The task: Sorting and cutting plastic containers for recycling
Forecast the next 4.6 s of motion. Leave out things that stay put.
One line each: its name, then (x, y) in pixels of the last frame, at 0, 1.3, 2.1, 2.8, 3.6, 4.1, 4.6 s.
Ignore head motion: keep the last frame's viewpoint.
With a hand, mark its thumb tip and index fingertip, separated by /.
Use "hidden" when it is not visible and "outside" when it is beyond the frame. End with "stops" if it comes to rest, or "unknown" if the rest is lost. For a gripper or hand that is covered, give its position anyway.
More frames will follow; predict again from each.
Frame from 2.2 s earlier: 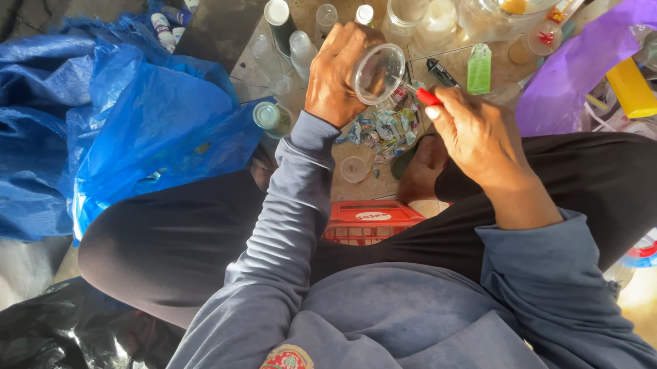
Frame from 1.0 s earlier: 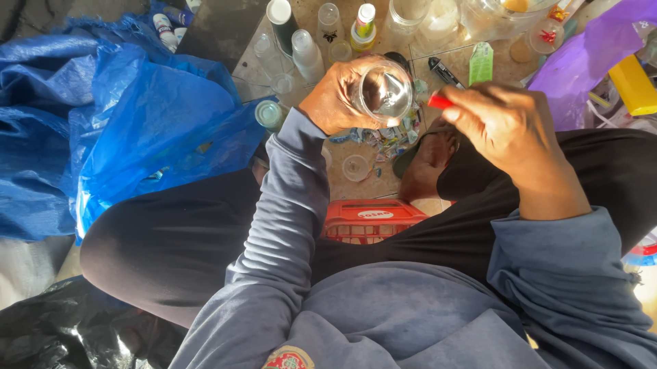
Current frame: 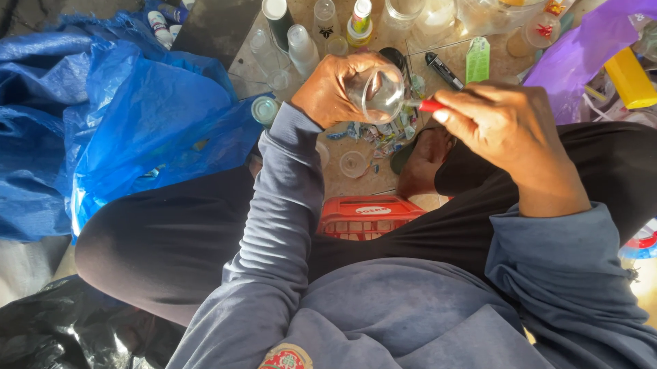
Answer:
red utility knife: (430, 106) (471, 64) (456, 64) (473, 53) (488, 53) (503, 63) (488, 73)
clear plastic cup: (377, 93) (407, 98) (424, 71) (294, 31) (294, 35) hidden hidden
clear plastic cup: (353, 164) (353, 164) (353, 164) (353, 164) (353, 164) (353, 164) (364, 155)
left hand: (387, 125)/(394, 89) (410, 109)/(401, 80) (422, 93)/(420, 47) (302, 30)/(278, 4) (296, 37)/(281, 24) (337, 84)/(321, 44) (353, 164)/(369, 142)
right hand: (436, 117)/(437, 103) (448, 82)/(459, 82) (414, 104)/(435, 60) (421, 83)/(452, 40) (437, 74)/(474, 39) (451, 62)/(508, 32) (439, 70)/(478, 57)

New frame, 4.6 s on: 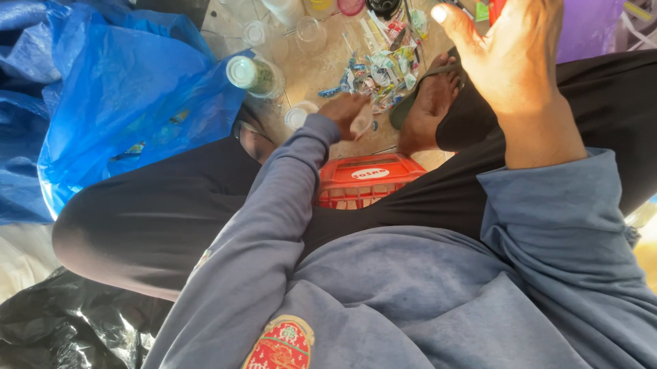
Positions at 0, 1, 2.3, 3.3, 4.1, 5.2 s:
red utility knife: (497, 10) (463, 9) (420, 47) (439, 23) (454, 2) (460, 19)
clear plastic cup: (360, 119) (366, 23) (351, 20) (348, 22) (385, 49) (368, 43)
left hand: (351, 128)/(367, 103) (390, 48)/outside (373, 45)/outside (376, 53)/outside (390, 85)/(397, 24) (369, 76)/(382, 55)
right hand: (437, 11)/outside (422, 35)/(424, 19) (417, 59)/(440, 45) (416, 38)/(438, 35) (410, 17)/(422, 10) (428, 38)/(443, 10)

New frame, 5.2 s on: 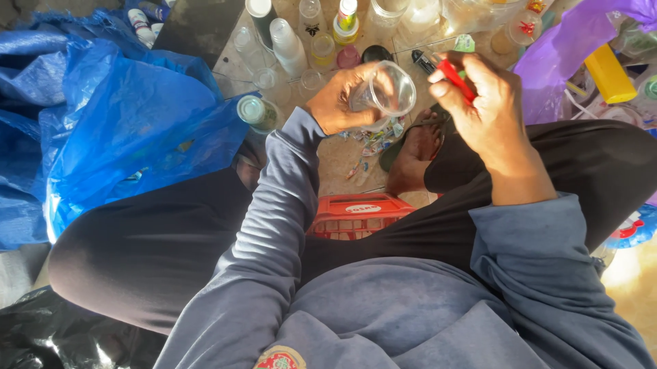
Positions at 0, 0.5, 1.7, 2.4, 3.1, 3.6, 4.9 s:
red utility knife: (453, 77) (423, 64) (414, 102) (414, 108) (415, 104) (421, 104) (462, 54)
clear plastic cup: (384, 90) (391, 87) (354, 110) (352, 107) (349, 106) (361, 106) (279, 22)
left hand: (375, 116)/(387, 101) (407, 115)/(398, 58) (349, 137)/(363, 119) (345, 136)/(366, 110) (342, 133)/(363, 108) (366, 131)/(373, 112) (281, 30)/(261, 5)
right hand: (427, 89)/(439, 69) (407, 82)/(416, 78) (414, 118)/(410, 102) (412, 126)/(406, 108) (411, 122)/(408, 106) (387, 135)/(407, 108) (441, 57)/(447, 45)

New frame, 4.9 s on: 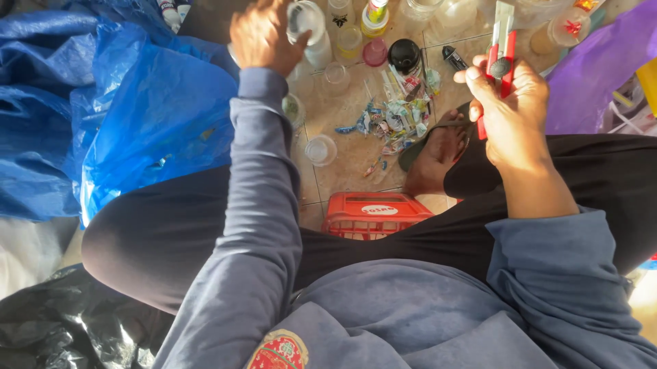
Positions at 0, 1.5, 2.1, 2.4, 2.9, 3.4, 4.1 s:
red utility knife: (498, 70) (494, 31) (426, 58) (422, 57) (388, 86) (383, 86) (397, 75)
clear plastic cup: (305, 23) hidden (285, 43) stops
clear plastic cup: hidden outside (372, 74) (364, 70) (336, 41) (334, 51) (345, 57)
left hand: (306, 30)/(288, 4) (340, 33)/outside (373, 119)/outside (376, 91)/(370, 24) (339, 54)/outside (341, 36)/(343, 3) (343, 61)/outside
right hand: (474, 71)/(482, 59) (462, 51)/(474, 30) (397, 81)/(408, 60) (397, 63)/(402, 55) (391, 96)/(386, 78) (397, 92)/(388, 67) (402, 81)/(400, 60)

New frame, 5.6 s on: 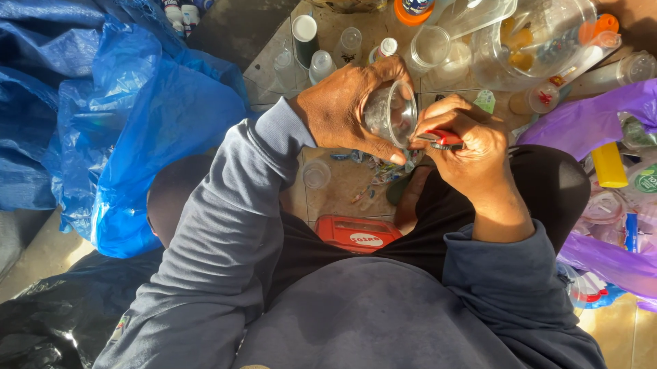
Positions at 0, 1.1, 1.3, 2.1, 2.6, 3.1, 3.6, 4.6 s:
red utility knife: (441, 139) (481, 119) (447, 119) (444, 95) (475, 86) (450, 113) (417, 111) (414, 113)
clear plastic cup: (390, 113) (398, 98) (400, 93) (397, 101) (392, 110) (375, 84) stops
left hand: (400, 159)/(404, 99) (399, 126)/(407, 66) (408, 103)/(400, 49) (397, 115)/(402, 53) (395, 149)/(405, 89) (379, 96)/(383, 52) (378, 57)/(368, 43) (380, 60)/(372, 41)
right hand: (412, 136)/(420, 130) (431, 124)/(444, 102) (415, 122)/(435, 110) (421, 108)/(422, 110) (450, 91)/(457, 84) (439, 120)/(450, 96) (416, 128)/(424, 104) (415, 126)/(421, 106)

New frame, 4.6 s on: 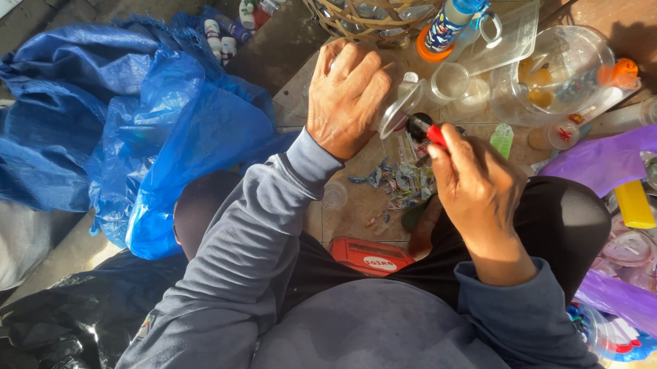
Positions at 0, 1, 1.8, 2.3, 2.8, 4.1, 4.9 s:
red utility knife: (434, 134) (437, 139) (442, 150) (452, 137) (501, 149) (567, 121) (538, 124)
clear plastic cup: (397, 106) (389, 125) (417, 118) (394, 124) (393, 106) (347, 92) (351, 79)
left hand: (405, 85)/(399, 67) (385, 143)/(405, 114) (413, 154)/(429, 92) (397, 126)/(408, 93) (385, 122)/(392, 66) (337, 99)/(352, 75) (351, 90)/(350, 43)
right hand: (435, 147)/(441, 128) (450, 138)/(446, 124) (430, 155)/(449, 114) (437, 144)/(458, 123) (491, 144)/(500, 139) (563, 125)/(559, 123) (524, 130)/(528, 124)

